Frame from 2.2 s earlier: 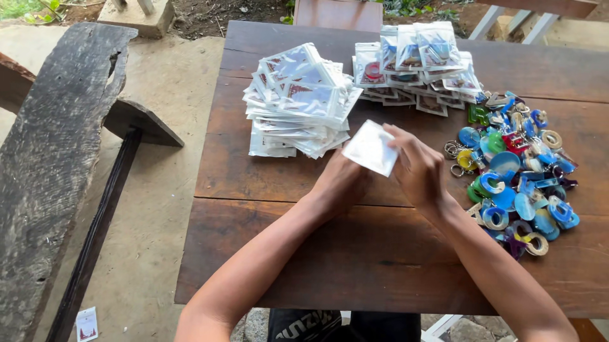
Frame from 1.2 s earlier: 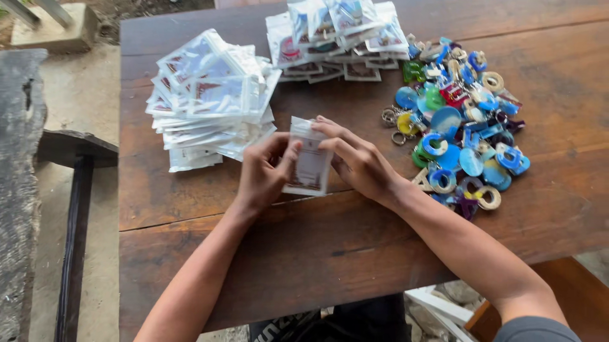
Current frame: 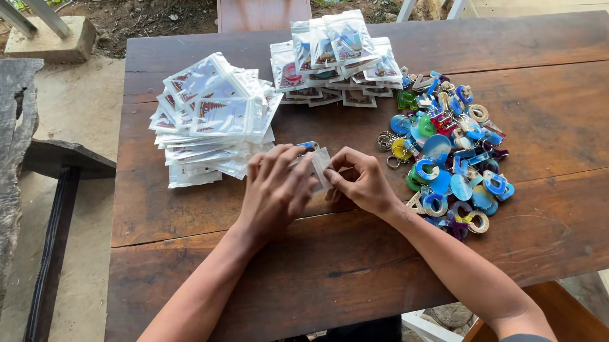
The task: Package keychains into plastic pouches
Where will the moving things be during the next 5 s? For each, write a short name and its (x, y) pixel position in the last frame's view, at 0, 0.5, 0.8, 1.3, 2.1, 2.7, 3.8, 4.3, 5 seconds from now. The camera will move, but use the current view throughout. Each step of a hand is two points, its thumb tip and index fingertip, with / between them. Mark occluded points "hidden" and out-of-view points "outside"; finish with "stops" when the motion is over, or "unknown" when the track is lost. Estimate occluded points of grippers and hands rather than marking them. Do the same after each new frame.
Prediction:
white printed zip pouch with clear window: (317, 171) (319, 184) (315, 184) (311, 185) (306, 182) (312, 184) (289, 159) (290, 160) (303, 167)
blue resin letter keychain: (308, 146) (308, 146) (308, 146) (308, 146) (308, 146) (308, 146) (316, 169) (325, 158) (340, 146)
left hand: (314, 178)/(312, 155) (330, 198)/(320, 159) (321, 197)/(317, 160) (318, 193)/(316, 159) (320, 191)/(315, 157) (322, 194)/(320, 163) (305, 167)/(286, 137) (307, 169)/(287, 137) (314, 177)/(304, 147)
right hand: (325, 173)/(327, 174) (323, 176)/(324, 184) (320, 177)/(321, 183) (319, 175)/(321, 181) (317, 185)/(308, 183) (317, 198)/(304, 196) (315, 178)/(316, 169) (333, 157)/(330, 139) (336, 149)/(347, 139)

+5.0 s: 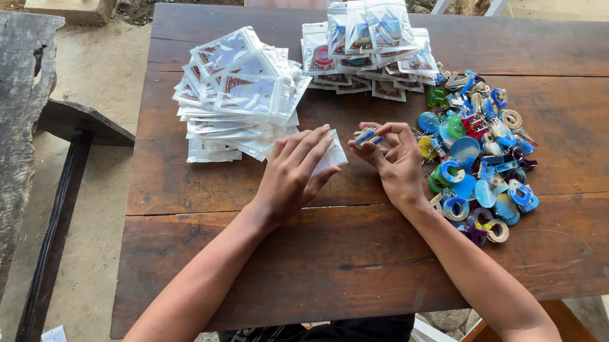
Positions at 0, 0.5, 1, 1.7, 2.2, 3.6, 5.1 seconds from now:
white printed zip pouch with clear window: (329, 155) (331, 156) (333, 158) (333, 162) (332, 166) (334, 170) (330, 175)
blue resin letter keychain: (368, 138) (362, 140) (357, 146) (350, 152) (346, 159) (344, 161) (339, 167)
left hand: (339, 167)/(333, 135) (340, 168)/(334, 134) (341, 169)/(337, 140) (339, 172)/(340, 136) (340, 175)/(345, 139) (342, 191)/(348, 146) (340, 181)/(345, 145)
right hand: (365, 141)/(377, 131) (361, 145)/(371, 131) (359, 145)/(356, 134) (348, 157)/(352, 137) (349, 160)/(350, 146) (345, 167)/(345, 156) (343, 168)/(340, 159)

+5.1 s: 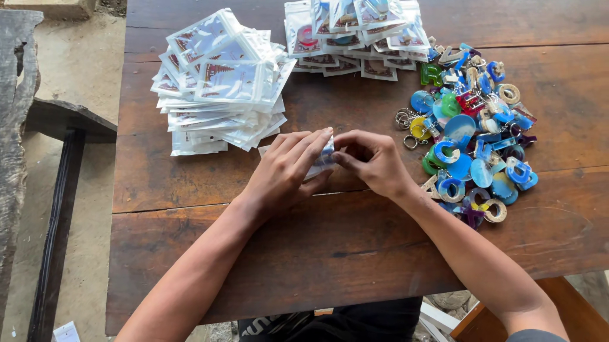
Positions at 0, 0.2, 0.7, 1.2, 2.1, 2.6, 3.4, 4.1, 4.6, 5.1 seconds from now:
white printed zip pouch with clear window: (319, 161) (320, 161) (319, 160) (319, 157) (325, 148) (326, 136) (335, 148) (331, 162) (336, 170) (331, 171)
blue resin letter keychain: (326, 153) (327, 153) (314, 167) (314, 164) (318, 147) (321, 137) (327, 157) (329, 169) (335, 181) (331, 182)
left hand: (329, 168)/(331, 130) (329, 168)/(330, 130) (330, 168)/(330, 128) (328, 165)/(328, 126) (335, 170)/(328, 119) (324, 158)/(309, 111) (331, 167)/(324, 121) (321, 152)/(322, 154) (332, 155)/(327, 159) (327, 151)/(325, 154)
right hand: (332, 154)/(329, 145) (334, 150)/(331, 138) (333, 148)/(332, 152) (337, 153)/(323, 159) (334, 153)/(329, 164) (349, 131)/(328, 141) (346, 137)/(357, 128) (344, 142)/(343, 141) (338, 148)/(340, 155) (336, 149)/(339, 159)

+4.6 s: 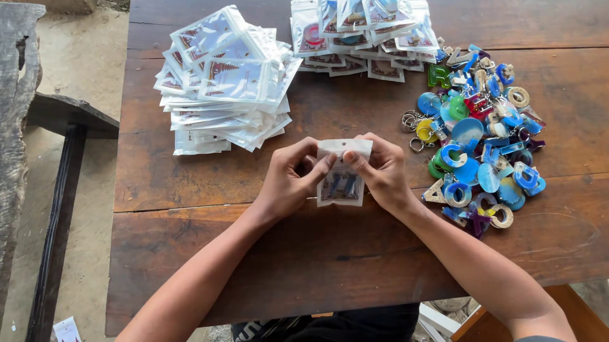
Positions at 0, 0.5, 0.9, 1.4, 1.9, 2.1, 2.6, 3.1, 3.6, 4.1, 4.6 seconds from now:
white printed zip pouch with clear window: (342, 173) (336, 174) (339, 183) (332, 169) (346, 161) (344, 160) (345, 161) (323, 161) (321, 166) (339, 166) (347, 168)
blue resin letter keychain: (341, 184) (336, 186) (341, 191) (334, 179) (352, 169) (352, 169) (351, 170) (321, 174) (320, 175) (341, 176) (353, 177)
left hand: (338, 158)/(333, 163) (333, 154)/(331, 156) (333, 163)/(331, 157) (325, 149)/(326, 147) (344, 166)/(332, 192) (341, 166)/(333, 191) (341, 166)/(333, 187) (307, 134)/(307, 164) (305, 138)/(299, 168) (326, 152)/(320, 171) (337, 161)/(328, 181)
right hand: (343, 151)/(345, 158) (342, 152)/(344, 162) (342, 159)/(341, 162) (344, 150)/(341, 160) (365, 136)/(355, 150) (362, 136)/(356, 152) (371, 135)/(362, 154) (335, 159)/(338, 177) (338, 157)/(341, 182) (363, 134)/(357, 160) (369, 133)/(364, 161)

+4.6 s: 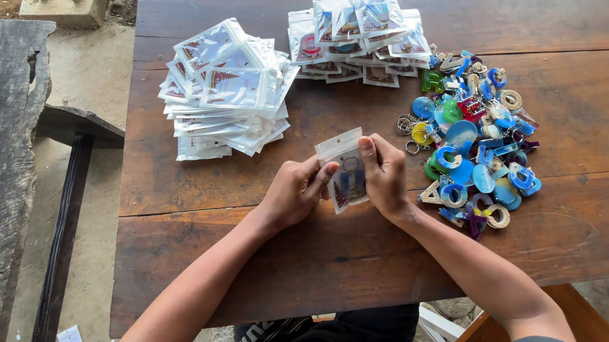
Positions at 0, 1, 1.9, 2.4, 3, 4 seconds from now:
white printed zip pouch with clear window: (344, 170) (319, 163) (344, 167) (336, 166) (337, 182) (328, 152)
blue resin letter keychain: (350, 179) (319, 174) (351, 177) (342, 177) (336, 191) (333, 163)
left hand: (334, 163)/(326, 183) (304, 141)/(306, 163) (335, 171)/(321, 191) (317, 147)/(321, 183) (329, 157)/(324, 175) (327, 150)/(320, 170)
right hand: (365, 136)/(361, 163) (336, 162)/(335, 167) (360, 137)/(357, 157) (357, 145)/(352, 160) (340, 154)/(346, 173) (328, 153)/(339, 173)

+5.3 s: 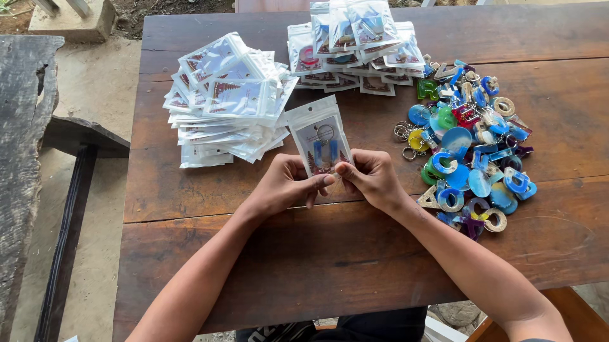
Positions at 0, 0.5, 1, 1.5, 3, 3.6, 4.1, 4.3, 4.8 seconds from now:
white printed zip pouch with clear window: (320, 139) (318, 135) (337, 153) (330, 171) (342, 178) (332, 165) (332, 140) (329, 143) (333, 139)
blue resin letter keychain: (325, 150) (323, 146) (339, 166) (333, 180) (346, 186) (340, 173) (333, 148) (331, 152) (335, 148)
left hand: (336, 181)/(327, 192) (329, 171)/(318, 184) (342, 189)/(332, 200) (313, 145)/(311, 186) (324, 162)/(318, 191) (324, 165)/(320, 195) (324, 158)/(325, 172) (339, 178)/(331, 166) (335, 164)/(334, 155)
right hand: (336, 162)/(347, 183) (345, 149)/(345, 181) (353, 142)/(340, 163) (340, 153)/(335, 157) (358, 140)/(342, 156) (351, 146)/(347, 164) (335, 156)/(338, 148) (337, 161)/(341, 151) (339, 160)/(341, 148)

